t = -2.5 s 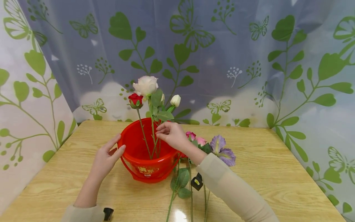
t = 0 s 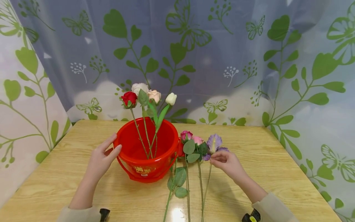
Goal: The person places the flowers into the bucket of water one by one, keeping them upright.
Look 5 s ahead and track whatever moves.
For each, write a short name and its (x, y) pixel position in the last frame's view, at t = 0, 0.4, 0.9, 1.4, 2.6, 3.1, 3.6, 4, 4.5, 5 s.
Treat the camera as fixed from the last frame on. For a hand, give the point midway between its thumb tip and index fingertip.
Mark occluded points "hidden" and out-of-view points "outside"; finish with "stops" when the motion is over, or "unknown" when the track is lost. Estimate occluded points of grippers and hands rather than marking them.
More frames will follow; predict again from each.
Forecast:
purple iris: (215, 146) (215, 146) (215, 146) (215, 146) (219, 147) (223, 138) (227, 127) (229, 120) (227, 112) (219, 98)
right hand: (209, 157) (212, 162) (212, 167) (210, 166) (209, 164) (213, 158) (216, 151) (217, 147) (213, 141) (206, 131)

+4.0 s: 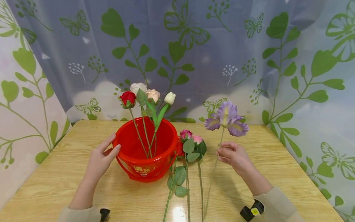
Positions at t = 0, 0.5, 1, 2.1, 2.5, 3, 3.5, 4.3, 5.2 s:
purple iris: (226, 119) (223, 110) (215, 96) (220, 61) (233, 56) (220, 62) (204, 73) (181, 88) (176, 97)
right hand: (216, 146) (212, 140) (206, 130) (200, 100) (203, 90) (193, 97) (182, 107) (170, 122) (168, 124)

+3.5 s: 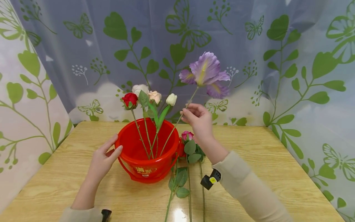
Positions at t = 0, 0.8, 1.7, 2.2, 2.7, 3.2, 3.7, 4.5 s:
purple iris: (205, 75) (183, 89) (177, 99) (186, 100) stops
right hand: (184, 108) (172, 123) (170, 125) (176, 122) (177, 122) (181, 126) (188, 135) (197, 150)

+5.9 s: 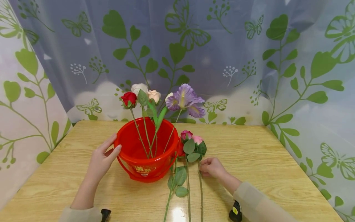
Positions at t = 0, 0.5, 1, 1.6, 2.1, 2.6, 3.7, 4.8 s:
light pink rose: (197, 140) (198, 140) (203, 132) (213, 117) (222, 104) (223, 87) (222, 51) (175, 77)
right hand: (199, 163) (199, 165) (202, 161) (208, 150) (211, 142) (210, 130) (194, 99) (167, 121)

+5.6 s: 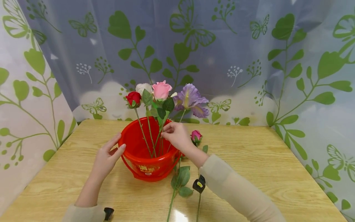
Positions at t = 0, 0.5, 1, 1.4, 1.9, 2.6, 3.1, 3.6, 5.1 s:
right hand: (163, 132) (161, 133) (161, 133) (165, 133) (177, 137) (193, 148) (197, 158) (200, 164) (198, 166)

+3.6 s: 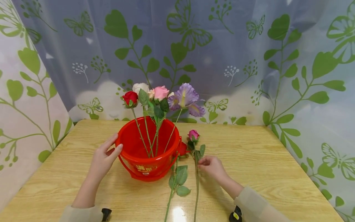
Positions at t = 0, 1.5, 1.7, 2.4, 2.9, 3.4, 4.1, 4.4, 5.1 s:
magenta rose: (194, 135) (194, 134) (196, 130) (215, 109) (234, 89) (254, 69) (286, 38) (262, 31) (204, 51)
right hand: (197, 163) (196, 166) (197, 163) (207, 150) (216, 136) (223, 121) (223, 94) (209, 96) (184, 114)

